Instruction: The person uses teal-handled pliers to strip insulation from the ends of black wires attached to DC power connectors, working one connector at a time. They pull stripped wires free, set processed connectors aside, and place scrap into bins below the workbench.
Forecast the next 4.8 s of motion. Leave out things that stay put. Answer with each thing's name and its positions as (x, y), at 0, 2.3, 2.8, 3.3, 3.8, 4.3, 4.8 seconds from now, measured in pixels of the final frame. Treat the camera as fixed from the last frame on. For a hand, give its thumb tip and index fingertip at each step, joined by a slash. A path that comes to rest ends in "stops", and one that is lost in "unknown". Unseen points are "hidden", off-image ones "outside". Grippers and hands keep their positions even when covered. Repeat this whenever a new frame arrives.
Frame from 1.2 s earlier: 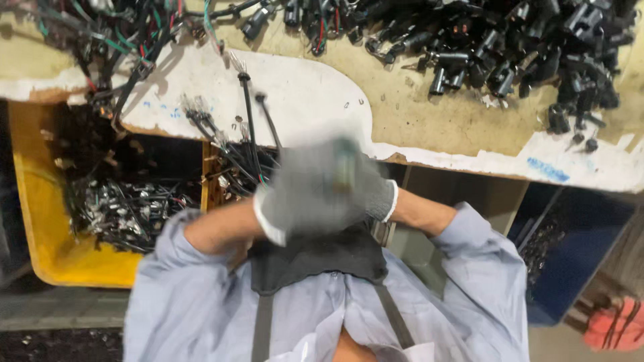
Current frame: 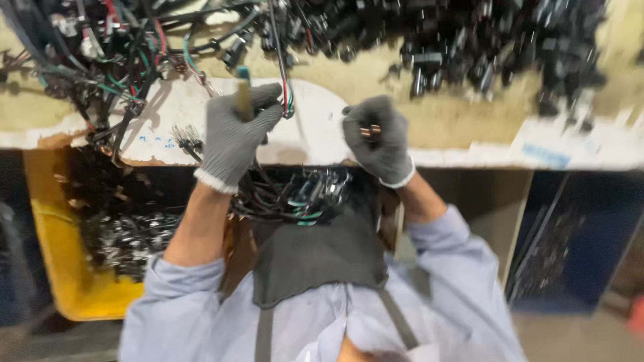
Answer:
teal-handled pliers: (243, 96) hidden hidden hidden (277, 87) (286, 119) (274, 115)
black cylindrical connector: hidden hidden hidden (396, 110) (390, 153) (362, 156) (349, 159)
black cable with colored leads: hidden hidden hidden hidden (306, 68) (287, 58) (288, 63)
right hand: (341, 120)/(360, 112) (301, 41)/(300, 30) (282, 64)/(273, 51) (370, 102)/(392, 87) (377, 149)/(377, 146) (346, 154)/(356, 149) (327, 155)/(341, 150)

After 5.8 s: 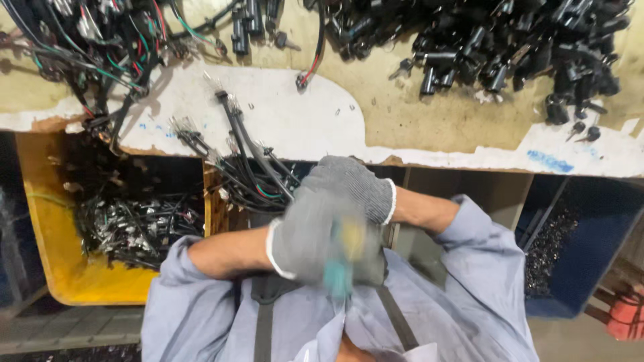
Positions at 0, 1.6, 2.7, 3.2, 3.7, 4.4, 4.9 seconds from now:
teal-handled pliers: (344, 256) (309, 133) hidden hidden hidden (138, 21) (149, 71)
black cable with colored leads: (322, 25) (351, 97) hidden hidden hidden hidden hidden
bunch of cables with connectors attached: (257, 183) (257, 183) (257, 183) (257, 183) (257, 183) (243, 187) (250, 186)
left hand: (359, 230)/(369, 221) (332, 157)/(341, 128) unknown
right hand: (314, 223)/(304, 200) (321, 189)/(328, 150) (247, 95)/(269, 66) (245, 22)/(267, 7) (295, 64)/(307, 55) (265, 199)/(260, 193) (273, 221)/(265, 211)

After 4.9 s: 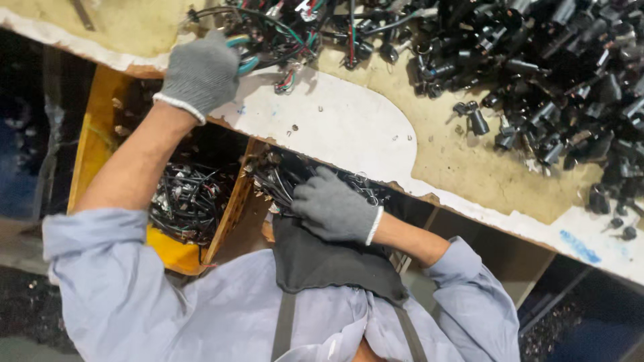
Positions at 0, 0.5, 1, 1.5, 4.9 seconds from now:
teal-handled pliers: (241, 55) (229, 61) (283, 11) hidden hidden
bunch of cables with connectors attached: (297, 183) (322, 200) stops
left hand: (234, 61)/(220, 61) (232, 74)/(207, 68) (279, 28)/(248, 21) unknown
right hand: (306, 222)/(301, 210) (328, 156)/(331, 139) (348, 125)/(354, 112) (396, 74)/(399, 70) (472, 149)/(450, 150)

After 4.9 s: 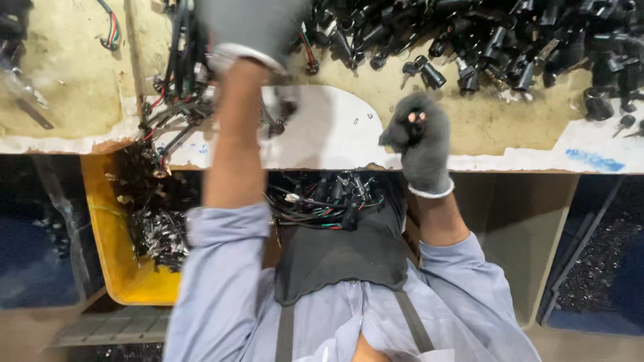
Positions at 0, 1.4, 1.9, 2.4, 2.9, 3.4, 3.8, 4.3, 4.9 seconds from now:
teal-handled pliers: hidden (335, 59) (266, 91) (227, 142) (124, 180) (218, 38) (238, 93) (269, 95) (300, 145)
black cylindrical connector: (416, 119) hidden hidden (403, 91) (362, 43) (401, 43) (331, 36) (442, 68) (511, 83)
black cable with colored leads: hidden hidden hidden (261, 73) (229, 99) (266, 94) hidden hidden hidden
bunch of loose black cables: (191, 70) (195, 79) (225, 77) stops
left hand: (315, 18)/outside (307, 53)/(300, 51) (283, 89)/(269, 75) (253, 141)/(241, 137) (169, 147)/(158, 162) (265, 59)/(237, 51) (271, 95)/(256, 110) (301, 107)/(288, 101) (310, 149)/(308, 139)

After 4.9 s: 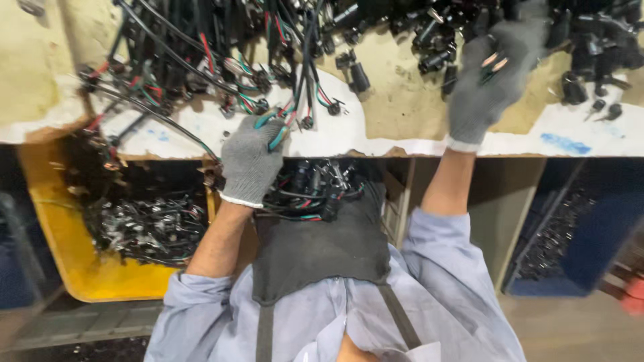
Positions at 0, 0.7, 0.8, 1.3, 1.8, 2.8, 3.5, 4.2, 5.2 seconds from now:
teal-handled pliers: (272, 129) (280, 117) (275, 113) (295, 150) (293, 158) (304, 115) (283, 115) (241, 167) (277, 122)
black cylindrical connector: (493, 64) (401, 57) (406, 74) (335, 171) (342, 175) hidden hidden hidden hidden
black cylindrical connector: hidden hidden hidden hidden hidden hidden (410, 114) hidden (372, 168)
black cable with colored leads: hidden (303, 58) (304, 45) (327, 95) (328, 97) hidden hidden hidden hidden
black cable with colored leads: hidden hidden hidden hidden hidden hidden (297, 62) (294, 105) (296, 82)
left hand: (284, 134)/(281, 122) (285, 128)/(284, 109) (286, 125)/(283, 106) (322, 163)/(326, 137) (323, 179)/(326, 154) (328, 131)/(307, 133) (295, 138)/(284, 116) (291, 175)/(282, 147) (297, 133)/(290, 112)
right hand: (460, 42)/(483, 29) (371, 46)/(398, 46) (365, 66)/(395, 64) (317, 201)/(312, 142) (328, 197)/(337, 157) (318, 226)/(314, 189) (411, 123)/(405, 100) (338, 171)/(342, 166) (353, 172)/(359, 162)

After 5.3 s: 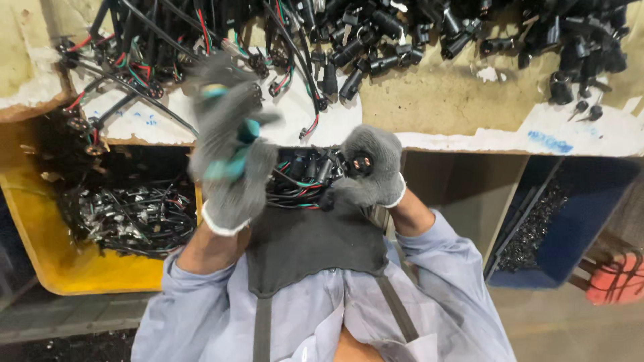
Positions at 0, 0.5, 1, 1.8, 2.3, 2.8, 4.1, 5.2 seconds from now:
teal-handled pliers: (227, 136) (284, 142) (146, 147) (248, 116) (291, 144) (322, 139) (307, 144) (287, 80)
black cylindrical connector: (361, 163) (345, 177) (354, 163) (348, 146) (347, 145) (349, 156) (340, 173) hidden
black cable with colored leads: (305, 70) (305, 70) (305, 70) (305, 70) (305, 70) (305, 70) (303, 109) hidden
left hand: (262, 139)/(256, 112) (239, 127)/(280, 97) (26, 120)/(133, 101) (286, 124)/(285, 101) (321, 158)/(324, 143) (335, 159)/(335, 139) (324, 167)/(329, 142) (286, 93)/(284, 82)
right hand: (335, 172)/(349, 154) (320, 186)/(320, 150) (326, 166)/(329, 155) (334, 150)/(343, 121) (331, 153)/(340, 132) (342, 148)/(350, 136) (326, 206)/(314, 144) (334, 168)/(318, 148)

